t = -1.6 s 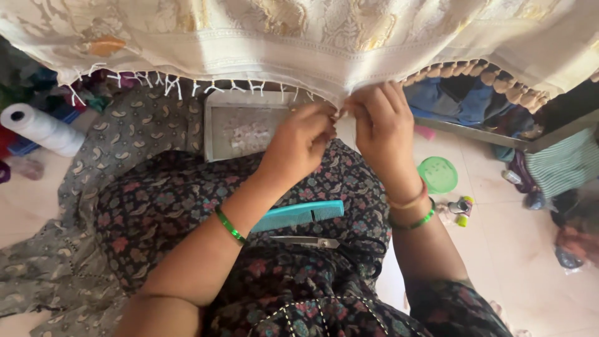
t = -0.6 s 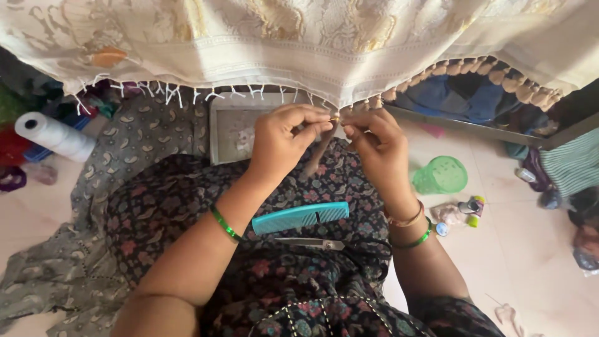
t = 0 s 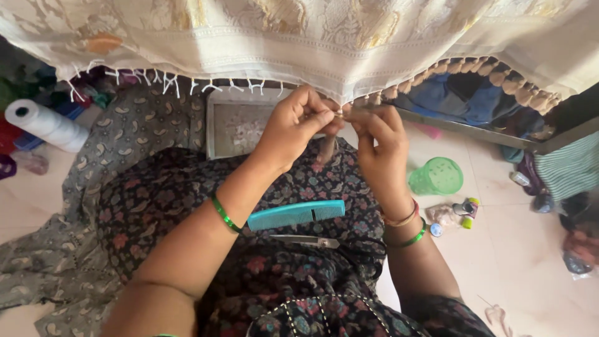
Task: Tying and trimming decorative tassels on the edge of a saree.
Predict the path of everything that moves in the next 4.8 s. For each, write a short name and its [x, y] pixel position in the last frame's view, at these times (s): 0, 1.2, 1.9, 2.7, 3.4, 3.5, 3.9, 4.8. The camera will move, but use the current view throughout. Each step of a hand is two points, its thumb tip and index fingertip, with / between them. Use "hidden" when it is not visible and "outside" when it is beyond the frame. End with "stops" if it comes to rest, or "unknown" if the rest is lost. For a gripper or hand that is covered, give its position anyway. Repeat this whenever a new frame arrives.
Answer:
black-handled metal scissors: [326, 242] [326, 242] [326, 242] [326, 242] [326, 242] [326, 242] [370, 253] [365, 165]
beige thread bundle with needle: [328, 144] hidden [327, 132] [333, 126] [327, 131] [325, 131] [332, 121] [315, 110]
left hand: [330, 111]/[323, 114] [325, 116]/[318, 111] [334, 123]/[328, 119] [322, 102]/[318, 107] [327, 128]/[327, 128] [327, 126]/[324, 127] [333, 124]/[328, 124] [311, 112]/[307, 112]
right hand: [362, 128]/[348, 114] [338, 113]/[332, 104] [365, 118]/[366, 112] [349, 121]/[355, 121] [348, 194]/[349, 191] [355, 232]/[350, 229] [394, 283]/[387, 266] [384, 215]/[391, 214]

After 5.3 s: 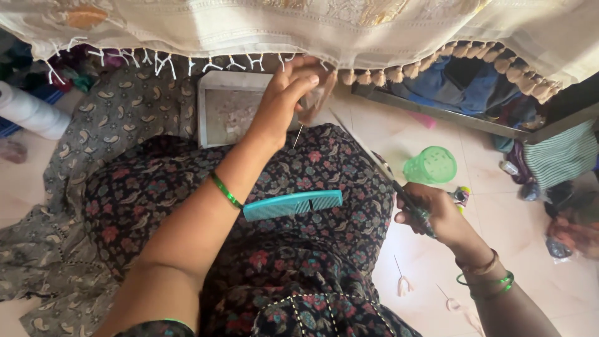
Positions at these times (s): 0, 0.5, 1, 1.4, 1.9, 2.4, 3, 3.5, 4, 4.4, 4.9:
black-handled metal scissors: [384, 168] [415, 153] [392, 128] [378, 120] [376, 121] [354, 194] [317, 229] stops
beige thread bundle with needle: [316, 99] [317, 101] [322, 113] [323, 109] [320, 118] [286, 137] [253, 193] [289, 122] [326, 158] [317, 164] [319, 151]
left hand: [312, 80]/[309, 63] [340, 81]/[341, 88] [330, 94]/[337, 104] [329, 100]/[333, 106] [326, 101]/[331, 109] [284, 146]/[291, 149] [235, 214]/[246, 215] [233, 133]/[229, 123] [272, 154]/[271, 150] [285, 187]/[270, 184] [315, 186]/[314, 139]
right hand: [395, 218]/[402, 210] [420, 201]/[438, 194] [403, 173]/[429, 156] [394, 166]/[421, 144] [391, 165]/[411, 143] [387, 222]/[384, 202] [282, 170]/[274, 165] [337, 111]/[336, 106] [334, 149]/[331, 144] [388, 129]/[388, 122] [321, 159]/[322, 152]

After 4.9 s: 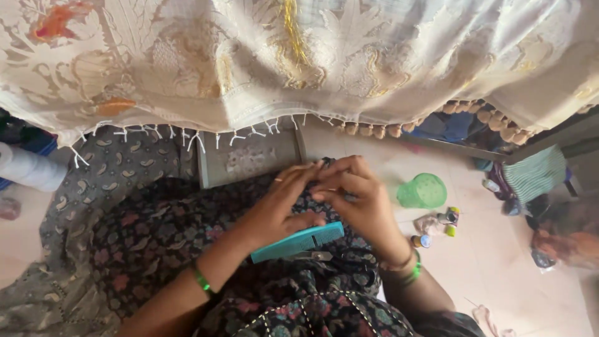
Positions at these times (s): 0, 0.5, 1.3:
beige thread bundle with needle: [320, 183] [386, 187] [414, 190]
left hand: [319, 219]/[315, 171] [285, 208]/[274, 208] [333, 112]/[351, 127]
right hand: [323, 192]/[323, 185] [484, 161]/[479, 164] [442, 169]/[443, 170]

